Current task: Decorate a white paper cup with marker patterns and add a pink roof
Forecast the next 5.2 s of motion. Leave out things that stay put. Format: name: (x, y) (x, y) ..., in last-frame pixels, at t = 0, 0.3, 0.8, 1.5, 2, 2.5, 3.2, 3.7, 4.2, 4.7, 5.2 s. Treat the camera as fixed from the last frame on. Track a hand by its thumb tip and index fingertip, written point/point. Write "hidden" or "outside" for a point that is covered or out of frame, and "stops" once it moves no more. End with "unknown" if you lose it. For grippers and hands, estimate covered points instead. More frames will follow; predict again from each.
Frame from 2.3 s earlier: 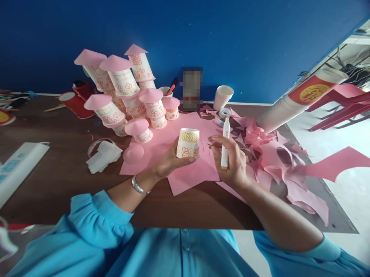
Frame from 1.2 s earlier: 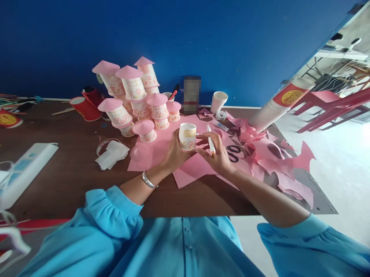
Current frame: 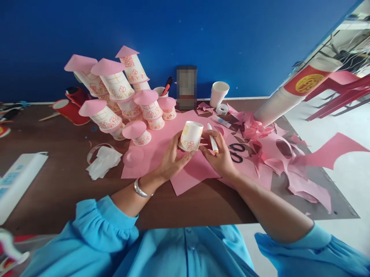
white marker with orange end: (213, 139) (212, 141) (216, 139) (215, 141) (218, 139) (220, 172) (216, 174) (213, 174) (210, 174) (210, 175) (218, 174)
left hand: (196, 152)/(187, 132) (198, 155)/(188, 137) (198, 156)/(190, 137) (201, 158)/(190, 136) (189, 148)/(195, 142) (181, 140)/(187, 140) (184, 141)/(190, 142) stops
right hand: (199, 147)/(203, 135) (198, 150)/(202, 134) (201, 149)/(206, 133) (200, 150)/(204, 135) (202, 148)/(205, 135) (211, 165)/(205, 162) (207, 166)/(203, 167) (204, 167)/(200, 168) (203, 168)/(196, 167) (203, 167)/(198, 169) (208, 167)/(203, 168)

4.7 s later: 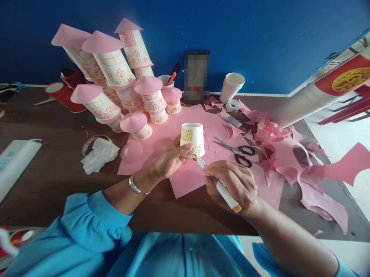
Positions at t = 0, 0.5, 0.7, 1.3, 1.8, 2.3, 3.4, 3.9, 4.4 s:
white marker with orange end: (217, 184) (228, 186) (228, 183) (227, 184) (225, 183) (230, 181) (230, 187) (220, 185) (216, 185)
left hand: (192, 144)/(198, 139) (191, 143)/(197, 139) (188, 141)/(198, 133) (187, 140)/(199, 133) (187, 141)/(199, 129) (187, 141)/(197, 127) (189, 143)/(198, 135) (192, 141)/(199, 126) (192, 142)/(199, 133)
right hand: (210, 173)/(203, 176) (216, 174)/(210, 176) (217, 173)/(213, 176) (216, 173)/(212, 175) (215, 172)/(211, 175) (218, 170)/(214, 174) (218, 175)/(213, 178) (211, 174)/(204, 176) (208, 175)/(203, 177)

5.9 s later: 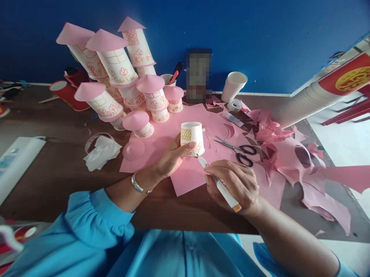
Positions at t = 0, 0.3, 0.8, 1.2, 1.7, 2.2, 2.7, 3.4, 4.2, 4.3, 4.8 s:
white marker with orange end: (219, 183) (218, 183) (224, 188) (224, 186) (222, 185) stops
left hand: (195, 142)/(201, 130) (195, 142)/(200, 137) (189, 137)/(198, 133) (191, 139)/(199, 137) (192, 139)/(200, 127) (195, 141)/(201, 125) (190, 139)/(199, 125) (190, 139)/(203, 131) (191, 139)/(201, 127) stops

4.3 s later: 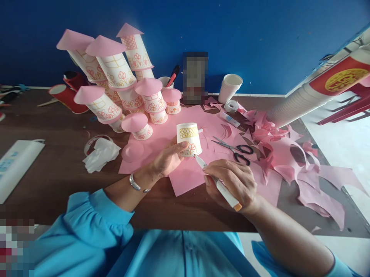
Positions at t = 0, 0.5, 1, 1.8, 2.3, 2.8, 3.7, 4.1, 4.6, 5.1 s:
white marker with orange end: (217, 182) (217, 181) (220, 183) (217, 183) (223, 185) (221, 185) (217, 185) (221, 183) (219, 183) (226, 190)
left hand: (189, 141)/(198, 127) (189, 141)/(197, 127) (187, 139)/(199, 131) (190, 143)/(198, 129) (186, 137)/(198, 131) (186, 138)/(199, 141) (189, 141)/(200, 134) (186, 139)/(199, 137) (186, 140)/(198, 140) (183, 137)/(195, 137)
right hand: (210, 172)/(204, 174) (209, 170)/(204, 174) (213, 171)/(205, 174) (209, 171)/(202, 176) (213, 172)/(207, 175) (212, 172)/(207, 175) (209, 173)/(204, 177) (213, 171)/(207, 175) (211, 171)/(205, 175) (215, 175)/(210, 180)

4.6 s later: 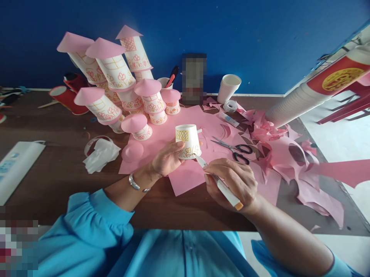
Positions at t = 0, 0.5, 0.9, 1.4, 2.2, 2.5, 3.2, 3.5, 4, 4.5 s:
white marker with orange end: (219, 182) (225, 189) (222, 188) (218, 183) (214, 185) (217, 187) (218, 185) (217, 185) (222, 187) (221, 186)
left hand: (185, 140)/(197, 140) (182, 137)/(194, 137) (185, 139)/(195, 140) (186, 139)/(196, 139) (190, 142)/(200, 142) (189, 142)/(198, 143) (187, 141)/(198, 139) (187, 141)/(199, 133) (183, 139)/(195, 137) (186, 140)/(197, 141)

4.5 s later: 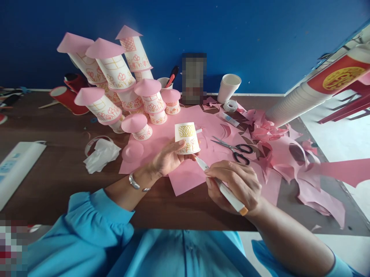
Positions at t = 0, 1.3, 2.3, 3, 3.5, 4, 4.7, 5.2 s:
white paper cup with marker patterns: (187, 138) (188, 140) (187, 141) (184, 135) (185, 139) (184, 139) (185, 134) (192, 145)
white marker with orange end: (221, 185) (223, 187) (220, 184) (221, 190) (224, 178) (228, 161) (213, 143) (219, 131)
left hand: (186, 140)/(196, 141) (187, 142)/(197, 144) (186, 143)/(198, 138) (183, 139)/(195, 141) (186, 145)/(196, 128) (185, 147)/(194, 124) (195, 145)/(187, 128) (194, 143)/(189, 127)
right hand: (211, 173)/(206, 177) (213, 174)/(208, 177) (211, 171)/(207, 175) (211, 177)/(206, 180) (212, 173)/(211, 165) (216, 163)/(212, 152) (204, 151)/(203, 138) (211, 144)/(209, 128)

